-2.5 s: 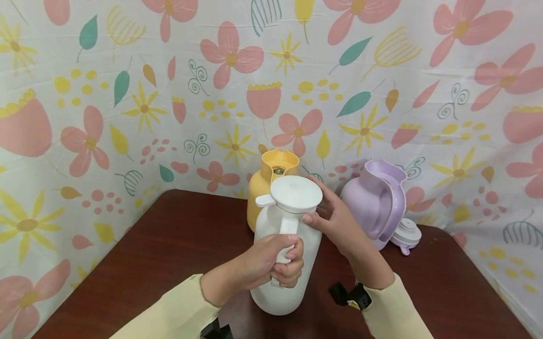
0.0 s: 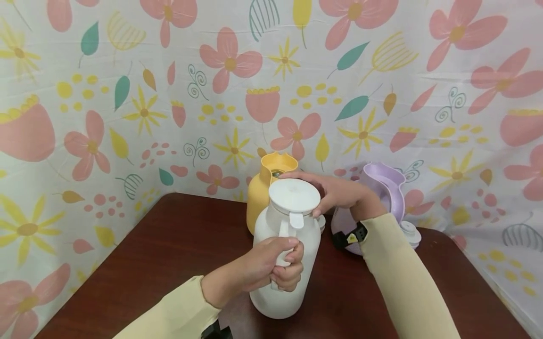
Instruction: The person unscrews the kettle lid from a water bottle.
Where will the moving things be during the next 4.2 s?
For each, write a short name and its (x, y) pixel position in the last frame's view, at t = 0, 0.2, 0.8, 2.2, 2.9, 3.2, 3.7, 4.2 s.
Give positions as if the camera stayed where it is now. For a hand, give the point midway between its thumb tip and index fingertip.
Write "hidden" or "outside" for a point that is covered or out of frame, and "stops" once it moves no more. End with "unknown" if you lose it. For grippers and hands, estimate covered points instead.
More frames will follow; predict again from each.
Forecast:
right hand: (303, 196) (303, 196) (324, 196) (303, 193) (311, 189) (322, 185) (306, 195) (301, 195)

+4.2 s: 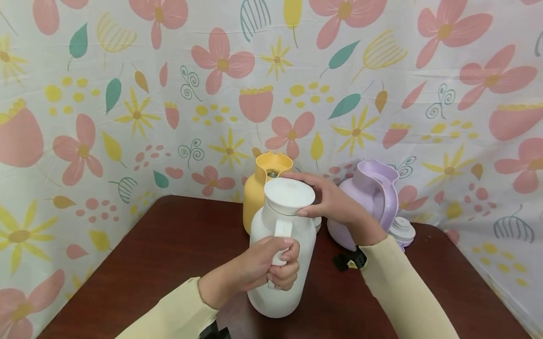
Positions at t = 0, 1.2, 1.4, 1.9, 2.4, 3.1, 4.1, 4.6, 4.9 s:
white screw lid with white tab: (289, 195) (289, 195) (289, 194) (289, 194) (289, 193) (289, 189) (304, 177) (338, 186) (356, 205)
right hand: (295, 193) (315, 190) (307, 194) (298, 192) (296, 192) (298, 186) (313, 171) (350, 186) (366, 204)

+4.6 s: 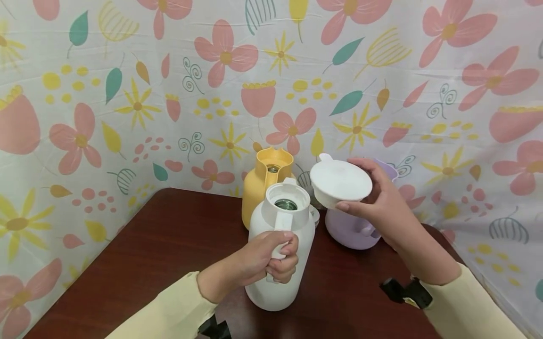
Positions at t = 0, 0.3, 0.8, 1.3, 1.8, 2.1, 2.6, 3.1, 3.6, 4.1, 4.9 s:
white thermos jug: (279, 248) (279, 247) (280, 247) (281, 246) (281, 246) (280, 245) (280, 245) (281, 245) (282, 246) (279, 246) (253, 242)
white screw lid with white tab: (339, 183) (357, 202) (347, 250) (339, 275) (339, 291) (337, 294) (327, 292) (326, 293) (327, 293) (322, 292) (294, 283)
left hand: (297, 246) (297, 247) (297, 247) (297, 246) (297, 247) (297, 247) (297, 247) (298, 244) (296, 258) (286, 262) (251, 254)
right hand: (351, 183) (367, 201) (360, 242) (348, 271) (341, 285) (337, 291) (332, 290) (331, 289) (339, 293) (333, 295) (306, 287)

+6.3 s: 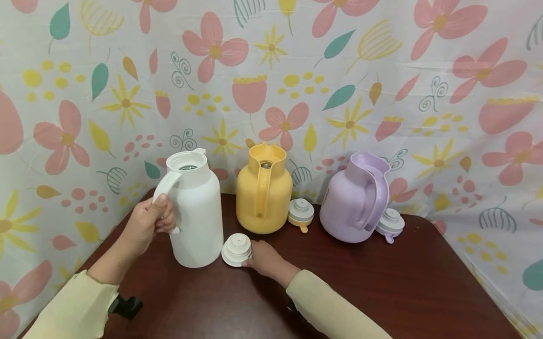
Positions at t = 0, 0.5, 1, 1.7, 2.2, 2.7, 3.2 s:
white thermos jug: (194, 210) (182, 196) (179, 185) (177, 178) (177, 175) (177, 172) hidden
white screw lid with white tab: (238, 249) (224, 232) (219, 219) (217, 208) (217, 204) (216, 203) hidden
left hand: (173, 207) (165, 188) (166, 175) (167, 165) (166, 160) (167, 157) unknown
right hand: (254, 255) (239, 244) (233, 231) (230, 216) (232, 213) (226, 211) unknown

